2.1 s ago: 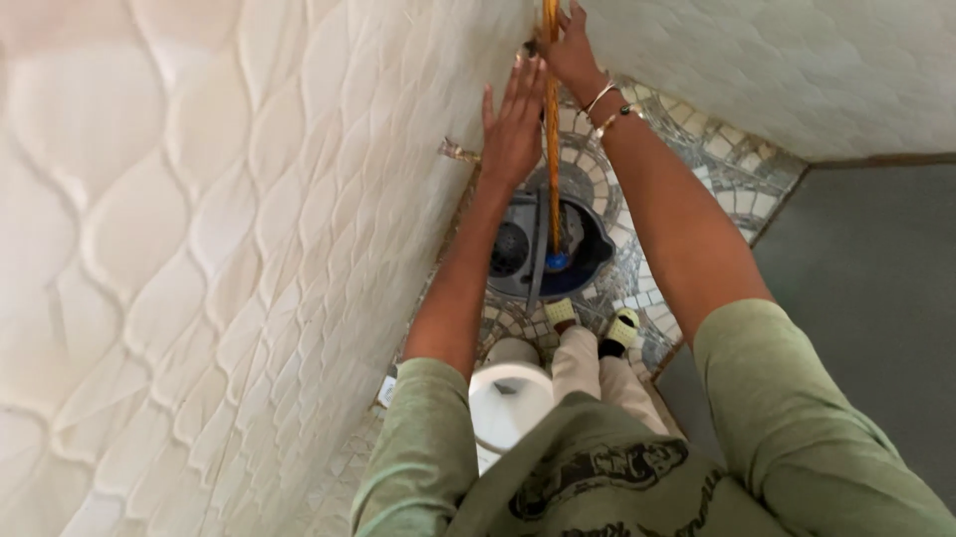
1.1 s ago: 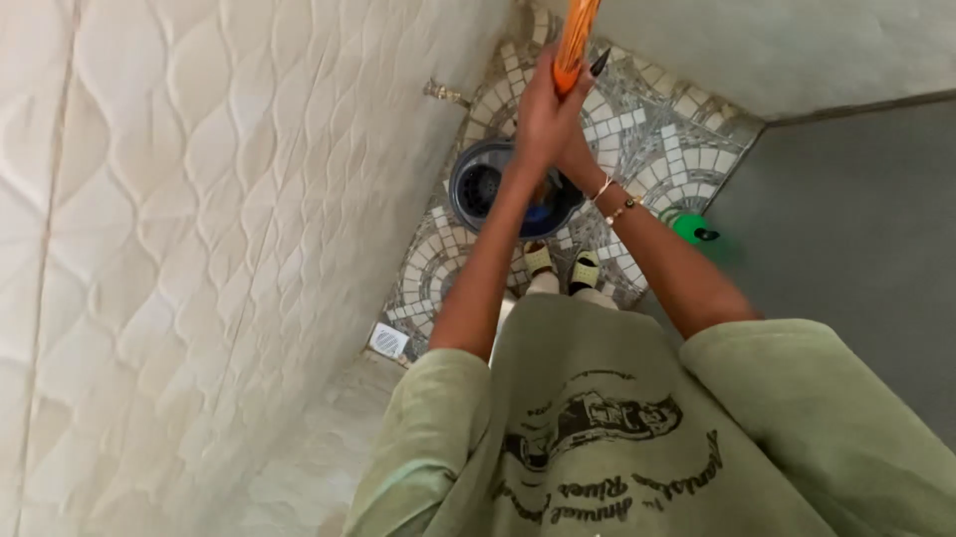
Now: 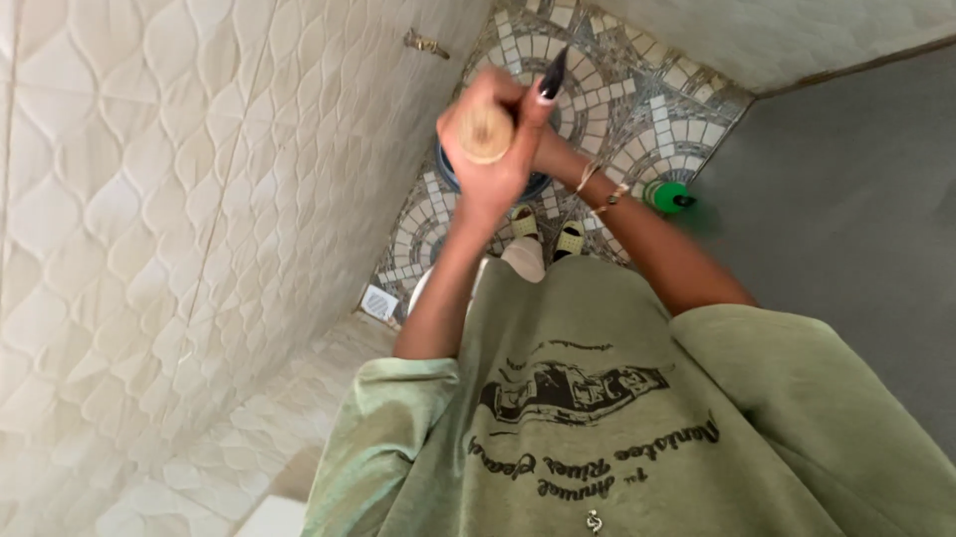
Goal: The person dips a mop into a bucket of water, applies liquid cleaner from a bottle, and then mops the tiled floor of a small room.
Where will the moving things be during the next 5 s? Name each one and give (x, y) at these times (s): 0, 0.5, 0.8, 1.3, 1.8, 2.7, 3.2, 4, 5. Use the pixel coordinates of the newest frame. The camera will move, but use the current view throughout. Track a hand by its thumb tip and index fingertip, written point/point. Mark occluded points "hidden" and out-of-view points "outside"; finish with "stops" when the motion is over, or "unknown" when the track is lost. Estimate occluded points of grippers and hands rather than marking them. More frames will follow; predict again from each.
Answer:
wooden-handled mop with blue head: (487, 134) (497, 193) (479, 195) (495, 196) (486, 208) (535, 220) (542, 253) (519, 210) (533, 206)
left hand: (540, 98)/(519, 119) (492, 198)/(486, 216) (450, 214)/(438, 231) (462, 222)/(446, 234) (431, 245)/(420, 253) (549, 237)/(514, 255) (558, 274)/(541, 284) (509, 246)/(493, 237) (540, 211)/(529, 214)
right hand: (487, 146)/(489, 130) (488, 179)/(499, 186) (467, 192)/(478, 192) (490, 186)/(503, 191) (480, 197)/(491, 197) (524, 202)/(537, 206) (531, 227)/(537, 227) (525, 196)/(536, 192) (528, 204)/(538, 203)

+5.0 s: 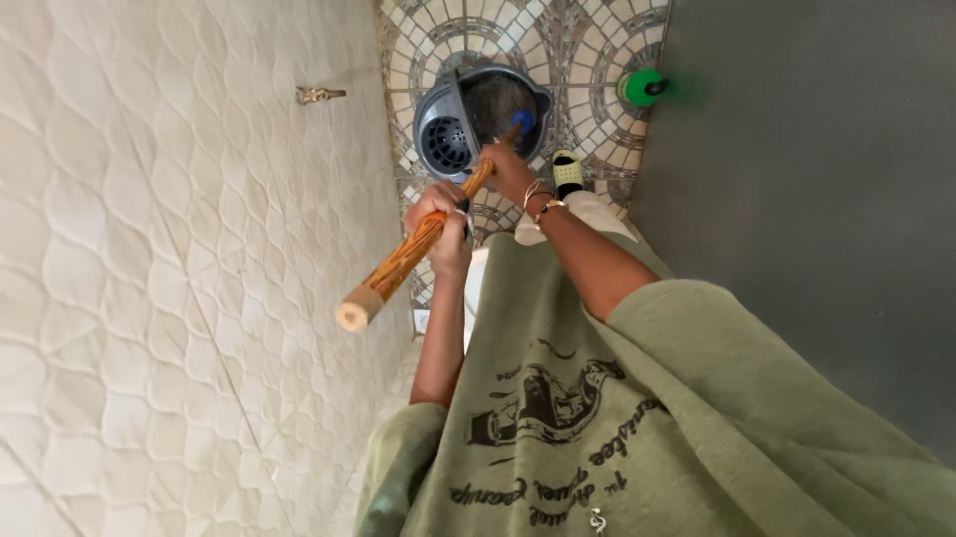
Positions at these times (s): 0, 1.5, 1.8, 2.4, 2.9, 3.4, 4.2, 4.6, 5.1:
wooden-handled mop with blue head: (471, 185) (366, 242) (361, 234) (439, 185) (438, 179) (346, 228) (455, 173) (468, 176) (422, 192)
left hand: (462, 210)/(453, 218) (130, 414)/(188, 404) (173, 389)/(163, 392) (437, 187)/(435, 208) (425, 190)/(425, 212) (131, 376)/(180, 373) (446, 188)/(441, 210) (466, 191)/(461, 213) (375, 235)/(373, 243)
right hand: (477, 172)/(485, 165) (419, 193)/(409, 169) (406, 190)/(390, 172) (450, 171)/(445, 153) (450, 158)/(446, 136) (384, 198)/(382, 194) (465, 158)/(462, 150) (470, 166)/(476, 158) (458, 160)/(455, 145)

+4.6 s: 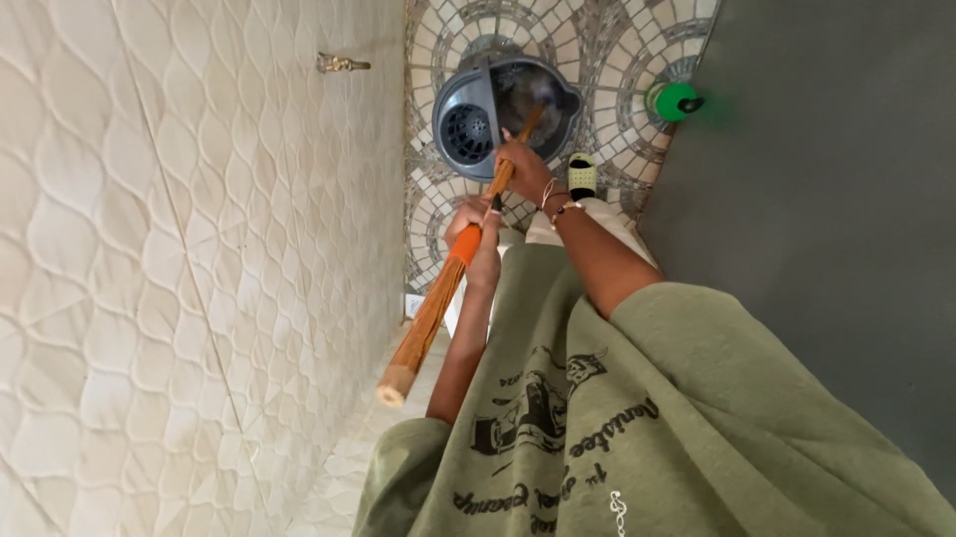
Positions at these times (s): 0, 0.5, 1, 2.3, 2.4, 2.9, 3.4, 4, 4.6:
wooden-handled mop with blue head: (494, 188) (450, 204) (401, 254) (492, 162) (495, 164) (491, 173) (398, 213) (413, 165) (486, 173)
left hand: (494, 206)/(487, 228) (407, 252)/(404, 259) (176, 476)/(197, 483) (497, 181)/(490, 198) (498, 186)/(487, 208) (494, 197)/(484, 215) (169, 385)/(213, 388) (353, 187)/(351, 194) (484, 181)/(483, 204)
right hand: (495, 175)/(501, 168) (484, 169)/(483, 155) (432, 199)/(438, 200) (486, 139)/(496, 135) (486, 136)/(499, 135) (485, 154)/(493, 149) (406, 196)/(405, 194) (421, 159)/(420, 150) (480, 152)/(492, 154)

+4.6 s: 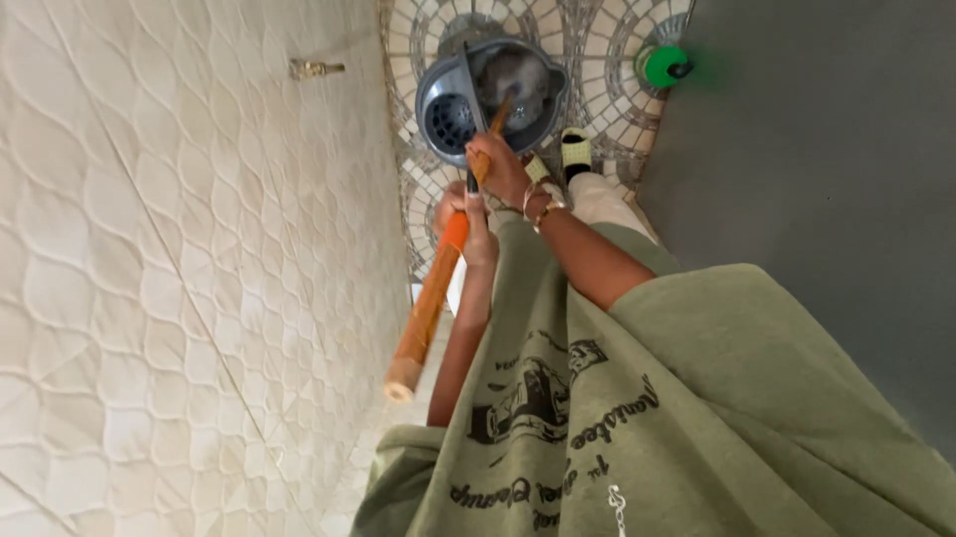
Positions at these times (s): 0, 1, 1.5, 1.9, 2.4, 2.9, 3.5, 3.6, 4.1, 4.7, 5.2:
wooden-handled mop with blue head: (475, 179) (409, 218) (381, 248) (387, 222) (383, 220) (351, 220) (394, 169) (413, 165) (426, 163) (338, 203) (350, 185)
left hand: (472, 192)/(474, 214) (364, 250)/(385, 271) (279, 331)/(302, 350) (342, 244)/(343, 246) (358, 216)/(363, 239) (230, 283)/(243, 297) (377, 180)/(376, 198) (404, 169)/(402, 185) (431, 145)/(430, 169) (259, 224)/(265, 246) (319, 188)/(312, 207)
right hand: (468, 155)/(480, 156) (427, 188)/(429, 186) (432, 193)/(426, 184) (413, 209)/(418, 194) (410, 202)/(407, 187) (397, 189)/(400, 183) (405, 166)/(400, 154) (415, 162)/(417, 151) (427, 141)/(437, 134) (357, 191)/(361, 183) (357, 180)/(352, 173)

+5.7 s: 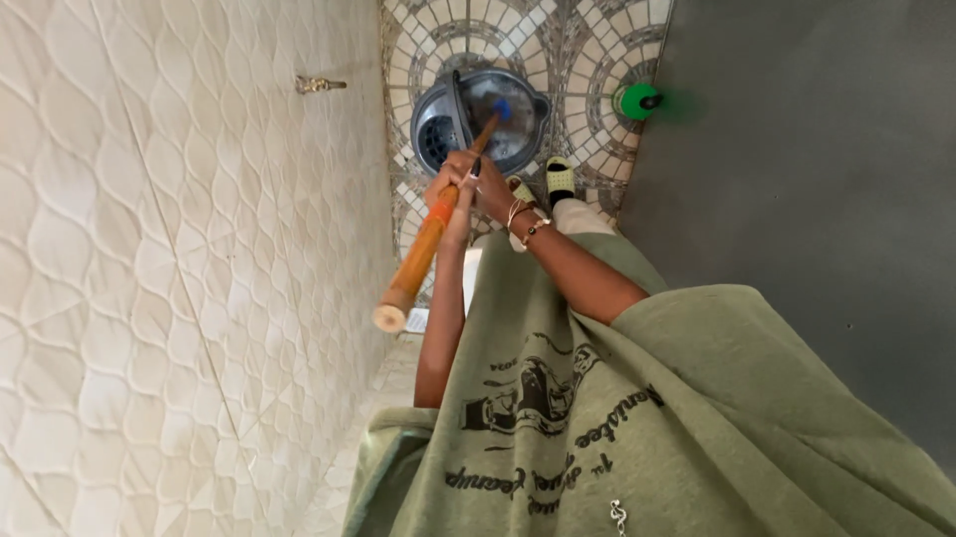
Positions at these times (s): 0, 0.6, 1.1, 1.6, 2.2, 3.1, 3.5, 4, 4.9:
wooden-handled mop with blue head: (456, 183) (467, 193) (410, 192) (392, 240) (390, 253) (399, 224) (433, 230) (512, 162) (485, 71)
left hand: (474, 173)/(463, 193) (487, 176)/(477, 193) (378, 185)/(378, 205) (317, 283)/(328, 313) (302, 304)/(309, 330) (371, 236)/(357, 245) (453, 213)/(447, 226) (526, 146)/(511, 144) (506, 163)/(494, 136)
right hand: (449, 176)/(458, 170) (458, 186)/(459, 170) (469, 185)/(489, 138) (455, 191)/(453, 159) (454, 204)/(444, 191) (401, 218)/(404, 208) (431, 195)/(420, 172) (502, 154)/(476, 136) (459, 81)/(467, 84)

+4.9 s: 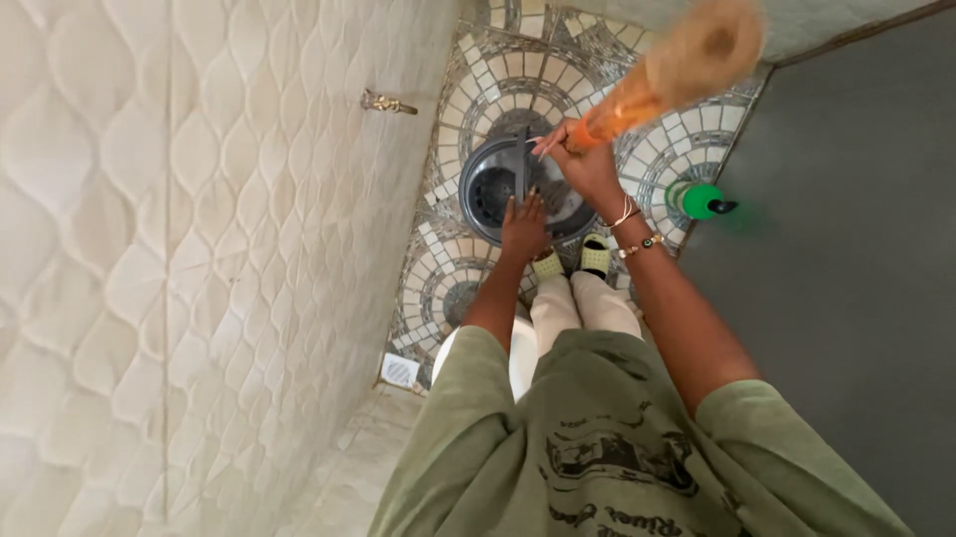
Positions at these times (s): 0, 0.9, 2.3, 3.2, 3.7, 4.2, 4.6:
wooden-handled mop with blue head: (583, 137) (515, 257) (417, 330) (385, 379) (328, 454) (287, 480) (290, 435)
left hand: (549, 234)/(542, 201) (524, 213)/(497, 178) (380, 358)/(399, 378) outside outside outside outside
right hand: (547, 140)/(556, 146) (498, 267)/(500, 251) (489, 287)/(488, 262) (486, 276)/(486, 274) (412, 336)/(397, 332) (374, 371)/(360, 373) (381, 333)/(360, 326)

